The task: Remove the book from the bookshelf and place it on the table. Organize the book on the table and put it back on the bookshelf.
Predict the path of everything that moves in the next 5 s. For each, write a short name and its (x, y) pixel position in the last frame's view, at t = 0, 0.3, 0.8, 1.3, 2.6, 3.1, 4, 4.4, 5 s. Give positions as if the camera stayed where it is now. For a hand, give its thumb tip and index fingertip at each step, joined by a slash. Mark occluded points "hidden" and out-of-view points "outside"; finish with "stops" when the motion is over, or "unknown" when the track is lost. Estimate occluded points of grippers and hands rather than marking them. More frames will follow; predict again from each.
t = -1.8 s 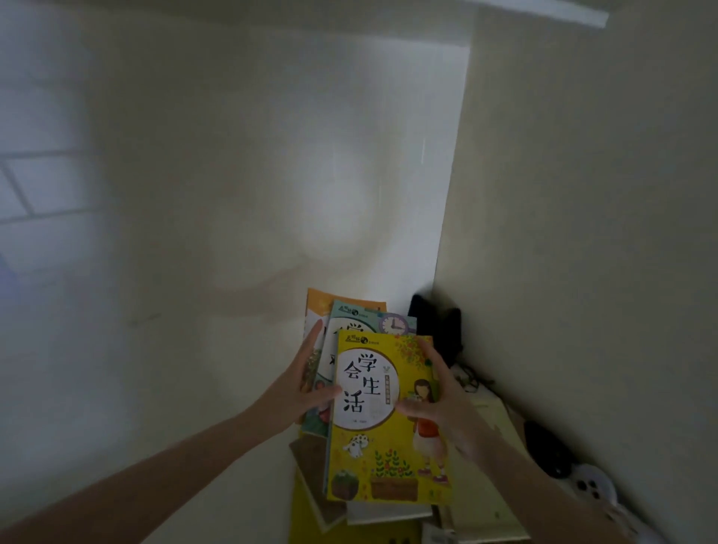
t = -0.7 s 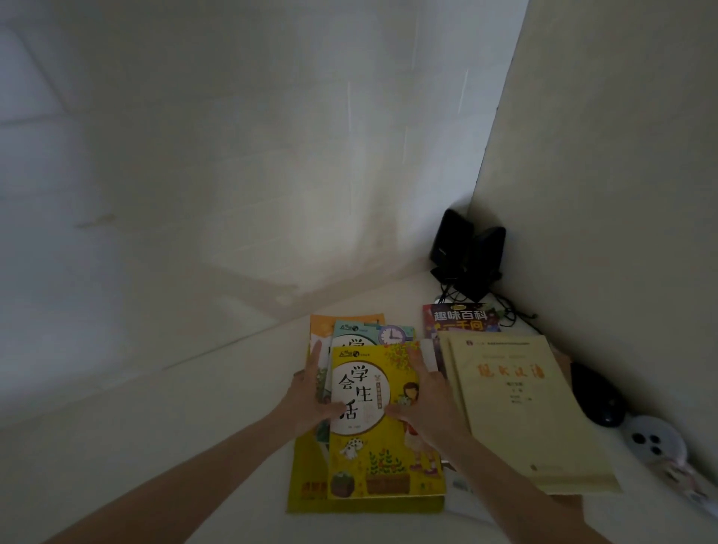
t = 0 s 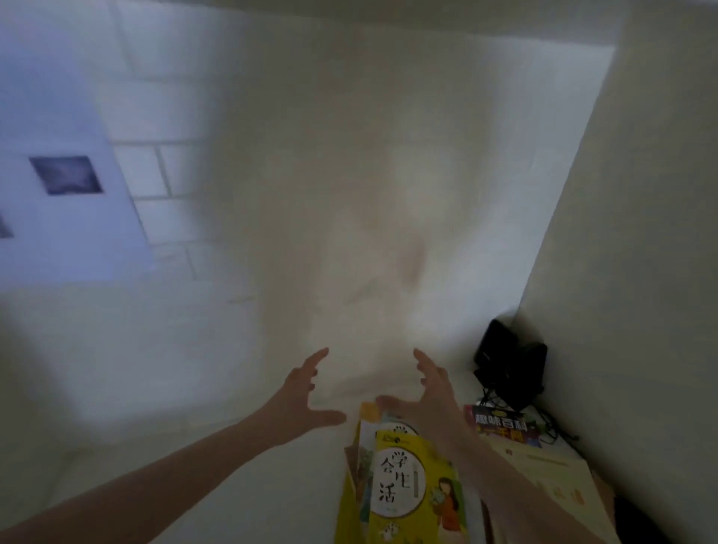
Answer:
left hand: (349, 416)/(328, 345) (261, 313)/(234, 230) outside unknown
right hand: (371, 397)/(410, 345) (249, 292)/(304, 222) outside unknown

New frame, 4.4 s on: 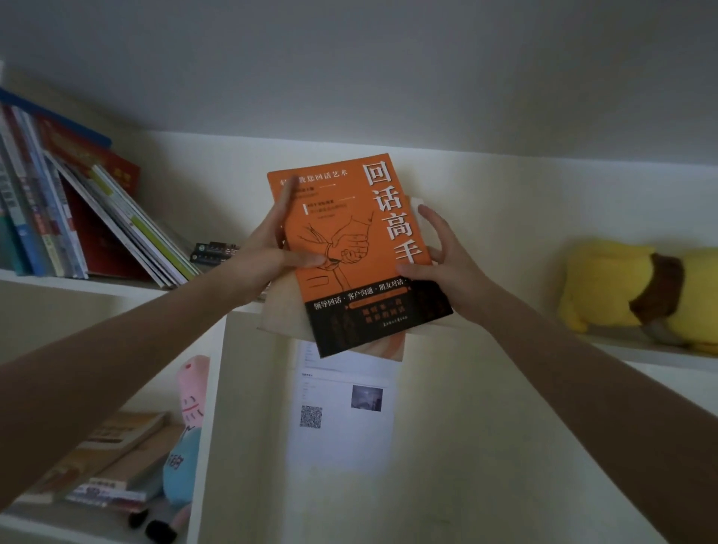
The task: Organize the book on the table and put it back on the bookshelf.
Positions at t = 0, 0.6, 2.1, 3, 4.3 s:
book stack with orange and black cover: (353, 256) (420, 295) outside outside outside
left hand: (326, 264)/(295, 179) (383, 293)/(342, 201) outside outside (295, 275)/(266, 242)
right hand: (393, 269)/(414, 212) (458, 313)/(473, 250) outside outside (317, 302)/(355, 225)

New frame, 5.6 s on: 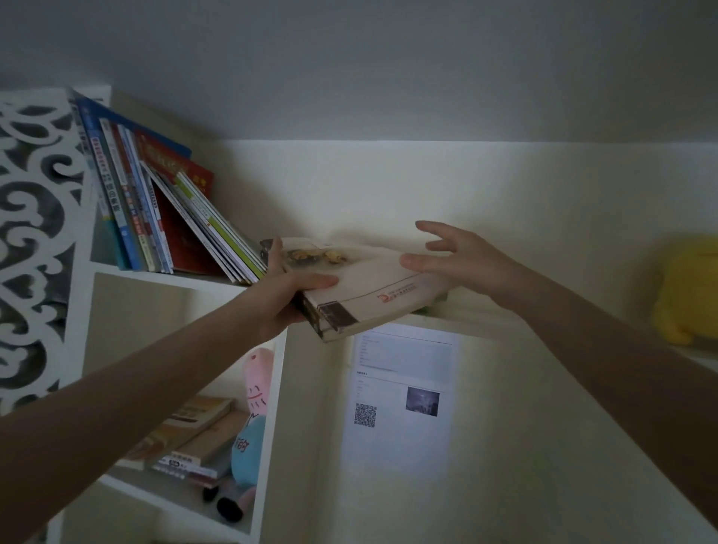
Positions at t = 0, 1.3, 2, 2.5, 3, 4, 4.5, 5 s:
book stack with white and brown cover: (361, 286) (457, 456) outside outside outside outside hidden hidden
left hand: (341, 288)/(300, 236) (399, 476)/(367, 325) outside/(407, 523) outside outside outside (364, 436)/(356, 365) (353, 296)/(332, 248)
right hand: (400, 258)/(411, 223) (493, 443)/(503, 352) outside outside outside outside (366, 457)/(392, 361) (367, 307)/(389, 256)

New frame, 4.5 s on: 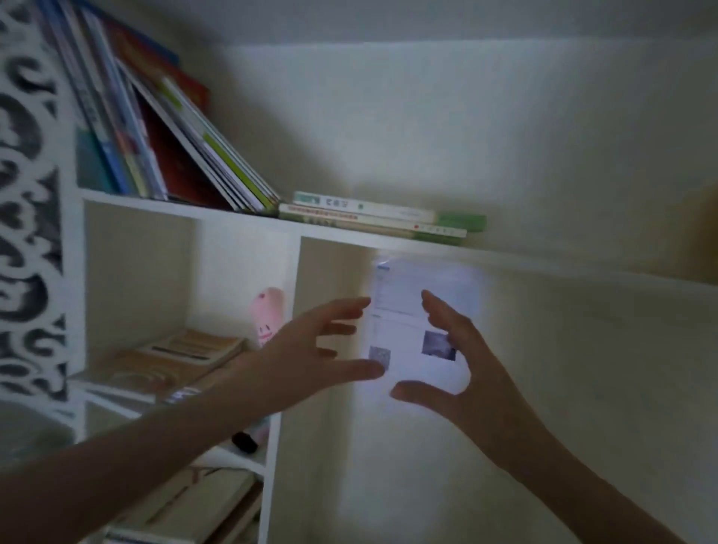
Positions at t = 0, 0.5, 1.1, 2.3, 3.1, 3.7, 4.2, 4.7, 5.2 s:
book stack with cream and green cover: (379, 218) (379, 218) (376, 212) (374, 204) (420, 214) (402, 248) (411, 269) (464, 421) outside
left hand: (387, 374)/(375, 298) (374, 218)/(349, 163) (372, 210)/(347, 167) (390, 187)/(373, 198) (367, 210)/(365, 214) (356, 276)/(359, 193) (369, 307)/(366, 196) (400, 468)/(397, 298) outside/(435, 424)
right hand: (390, 396)/(419, 294) (389, 234)/(414, 177) (414, 231)/(417, 208) (421, 245)/(427, 177) (472, 188)/(466, 164) (455, 259)/(449, 167) (461, 294)/(472, 187) (486, 477)/(514, 329) outside/(524, 456)

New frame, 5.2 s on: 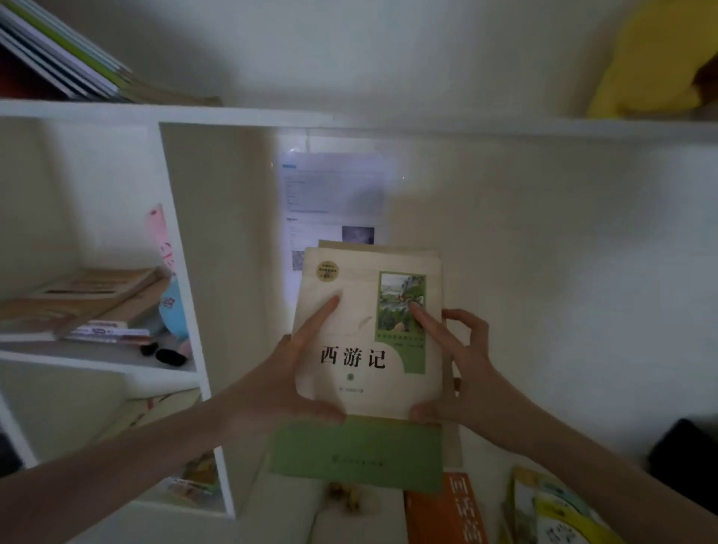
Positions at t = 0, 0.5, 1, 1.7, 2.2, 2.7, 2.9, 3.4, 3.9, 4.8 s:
book stack with cream and green cover: (365, 368) (437, 439) (468, 497) (482, 516) (481, 485) stops
stack of magazines with illustrated white cover: (67, 54) (67, 54) (67, 54) (67, 54) (67, 54) (67, 54) (67, 54) (67, 54) (88, 54) (165, 105)
left hand: (348, 425)/(338, 297) (406, 506)/(393, 397) outside/(425, 464) outside/(439, 504) (463, 526)/(451, 453) (394, 405)/(380, 327) (297, 313)/(283, 231) (80, 49)/outside (97, 22)/outside outside
right hand: (406, 421)/(415, 308) (445, 497)/(451, 405) outside/(471, 477) outside/(485, 508) (469, 524)/(480, 453) (412, 401)/(420, 318) (314, 327)/(317, 234) (74, 104)/(91, 4) (93, 73)/outside outside

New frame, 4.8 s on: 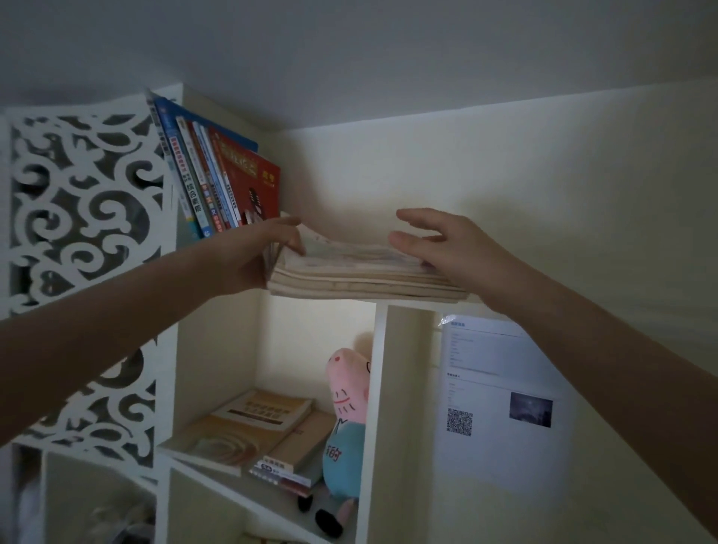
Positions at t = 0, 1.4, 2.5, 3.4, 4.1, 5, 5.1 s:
stack of magazines with illustrated white cover: (361, 269) (353, 373) outside outside outside hidden hidden
left hand: (307, 251)/(314, 222) (273, 402)/(298, 287) outside outside outside (257, 269)/(247, 201) (248, 262)/(235, 198)
right hand: (387, 230)/(390, 205) (394, 463)/(403, 323) outside outside outside (277, 297)/(290, 220) (277, 288)/(285, 227)

